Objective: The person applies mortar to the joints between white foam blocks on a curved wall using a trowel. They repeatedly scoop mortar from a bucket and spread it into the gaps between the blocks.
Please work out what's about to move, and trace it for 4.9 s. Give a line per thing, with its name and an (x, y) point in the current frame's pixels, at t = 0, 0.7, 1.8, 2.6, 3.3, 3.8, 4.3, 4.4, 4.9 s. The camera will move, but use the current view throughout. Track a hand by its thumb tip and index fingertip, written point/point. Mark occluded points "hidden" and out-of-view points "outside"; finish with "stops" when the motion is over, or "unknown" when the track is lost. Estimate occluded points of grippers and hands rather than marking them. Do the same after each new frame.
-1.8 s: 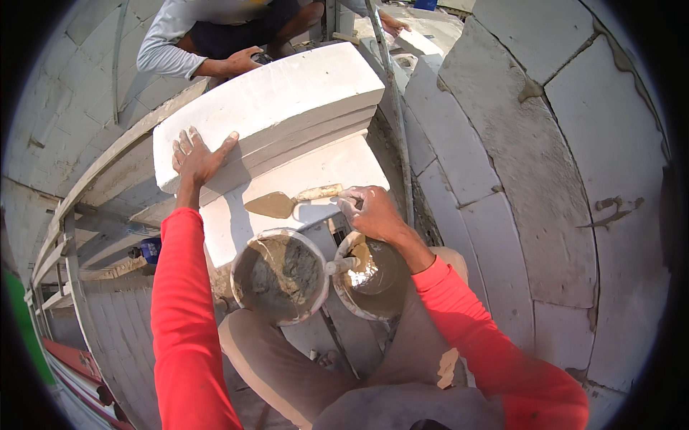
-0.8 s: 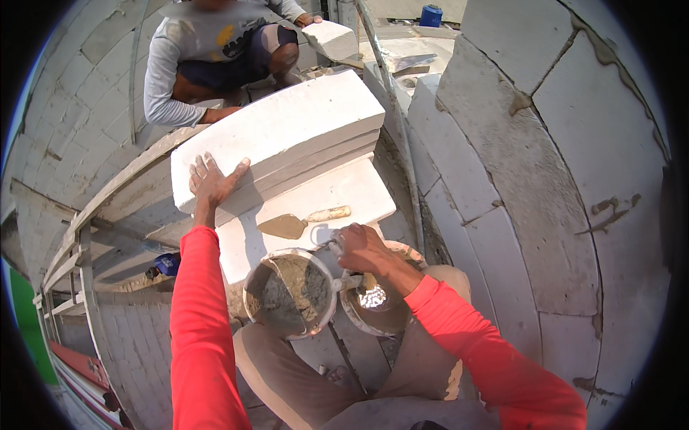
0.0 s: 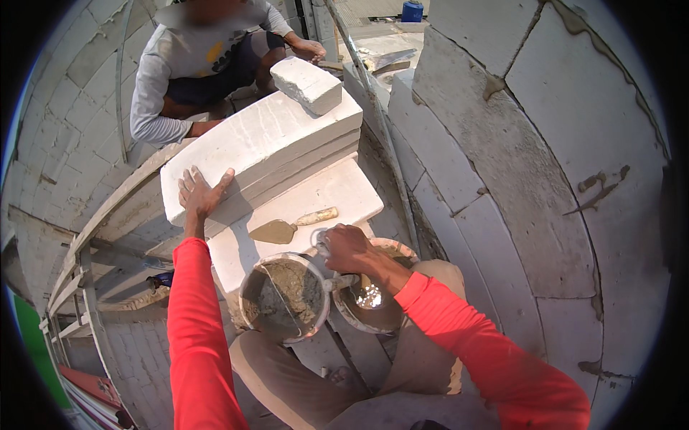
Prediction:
right hand: (331, 258)/(329, 248) (332, 258)/(331, 247) (356, 84)/(358, 81) (374, 120)/(381, 116) (318, 269)/(319, 255) (321, 272)/(321, 260) (325, 279)/(323, 268) stops

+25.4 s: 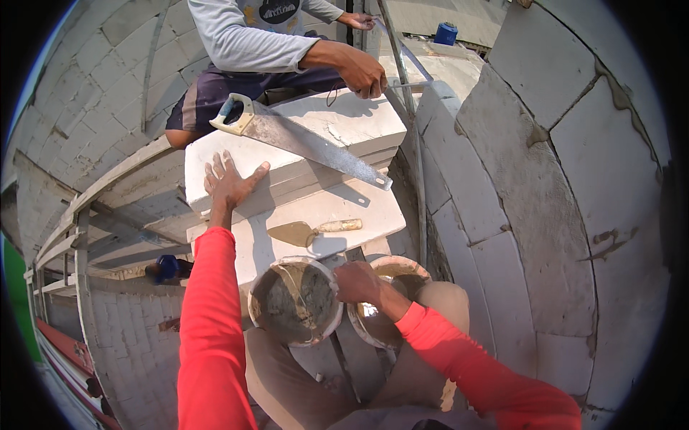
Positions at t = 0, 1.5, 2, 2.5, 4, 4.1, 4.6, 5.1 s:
mortar-coated trowel with pale handle: hidden (368, 330) (406, 283) (406, 316) (473, 271) (489, 230) (452, 76) (444, 98)
right hand: (341, 293)/(342, 282) (353, 311)/(344, 291) (437, 298)/(434, 290) (419, 331)/(425, 318) (493, 299)/(482, 305) (509, 257)/(495, 263) (464, 69)/(470, 64) (467, 88)/(459, 81)

